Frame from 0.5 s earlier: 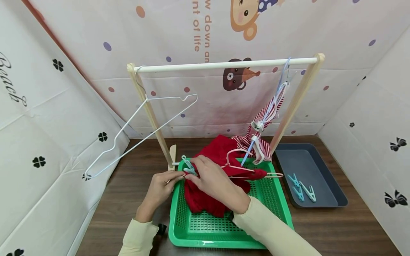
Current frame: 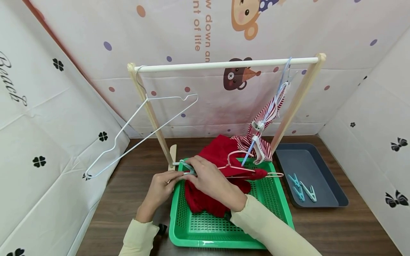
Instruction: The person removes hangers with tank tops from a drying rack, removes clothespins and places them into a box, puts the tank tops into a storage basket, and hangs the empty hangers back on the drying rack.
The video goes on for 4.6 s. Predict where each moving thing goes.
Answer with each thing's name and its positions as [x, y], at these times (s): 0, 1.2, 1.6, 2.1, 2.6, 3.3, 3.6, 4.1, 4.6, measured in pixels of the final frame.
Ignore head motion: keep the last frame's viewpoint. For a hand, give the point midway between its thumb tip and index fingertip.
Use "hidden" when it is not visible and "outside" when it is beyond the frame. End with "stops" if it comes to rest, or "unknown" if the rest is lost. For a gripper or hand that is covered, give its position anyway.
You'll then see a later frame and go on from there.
mint green clothespin: [188, 168] [189, 164] [189, 166] [189, 165] [195, 175] [218, 180] [227, 181] [247, 174] [272, 162]
right hand: [184, 172] [184, 168] [185, 169] [185, 170] [191, 181] [214, 187] [224, 188] [245, 180] [272, 169]

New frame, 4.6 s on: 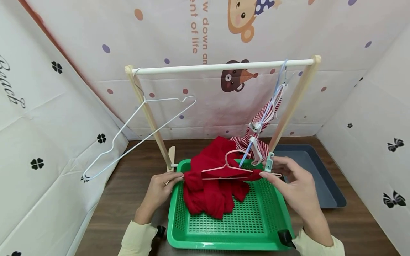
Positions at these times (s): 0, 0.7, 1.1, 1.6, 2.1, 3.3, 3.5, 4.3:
mint green clothespin: [269, 163] [296, 157] [306, 157] [308, 161] [304, 169] [301, 174] [301, 174] hidden
right hand: [269, 170] [297, 160] [307, 160] [311, 164] [309, 171] [308, 178] [308, 178] [309, 171]

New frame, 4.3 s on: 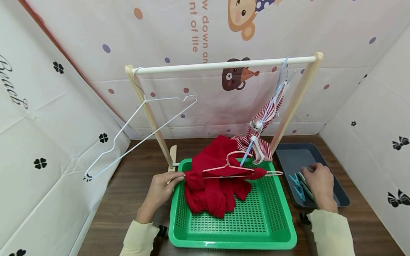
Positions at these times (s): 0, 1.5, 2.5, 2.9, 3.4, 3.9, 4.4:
left hand: [184, 179] [184, 179] [189, 177] [194, 177] [191, 178] [178, 178] [167, 177]
right hand: [311, 170] [250, 172] [250, 175] [249, 176] [251, 175] [255, 174] [258, 173]

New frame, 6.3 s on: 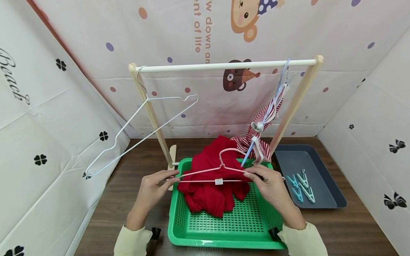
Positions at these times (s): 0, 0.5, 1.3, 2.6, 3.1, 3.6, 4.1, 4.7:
pink wire hanger: [222, 171] [217, 171] [215, 172] [184, 168] [177, 156] [181, 150] [184, 149] [186, 150]
left hand: [178, 179] [182, 182] [180, 181] [152, 184] [148, 181] [158, 179] stops
right hand: [247, 176] [242, 176] [254, 177] [272, 166] [270, 167] [261, 172] [242, 176] [222, 168]

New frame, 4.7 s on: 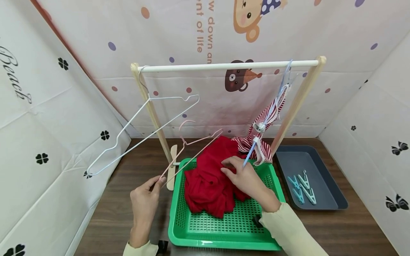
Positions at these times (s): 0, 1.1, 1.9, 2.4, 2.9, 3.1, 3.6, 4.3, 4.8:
red tank top: [213, 176] [213, 177] [212, 180] [213, 179] [212, 181] [211, 182] [212, 180] [212, 185] [212, 181]
right hand: [223, 168] [221, 153] [216, 156] [223, 147] [212, 155] [212, 160] [217, 150] [212, 159] [217, 149]

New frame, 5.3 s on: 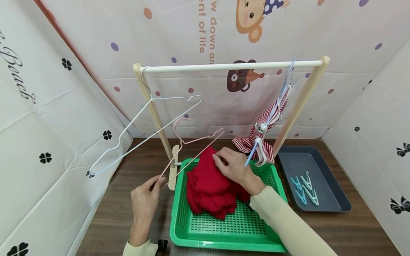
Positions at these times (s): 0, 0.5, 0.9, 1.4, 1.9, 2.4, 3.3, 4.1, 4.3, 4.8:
pink wire hanger: [185, 149] [185, 149] [185, 149] [186, 149] [186, 149] [188, 149] [187, 149] [189, 147] [188, 146] [188, 136]
red tank top: [213, 184] [213, 184] [213, 184] [217, 189] [221, 198] stops
left hand: [162, 178] [162, 179] [162, 178] [163, 178] [162, 179] [163, 178] [162, 179] [163, 177] [163, 175] [158, 167]
right hand: [214, 158] [220, 156] [222, 164] [238, 200] [248, 213] [257, 185] [279, 185] stops

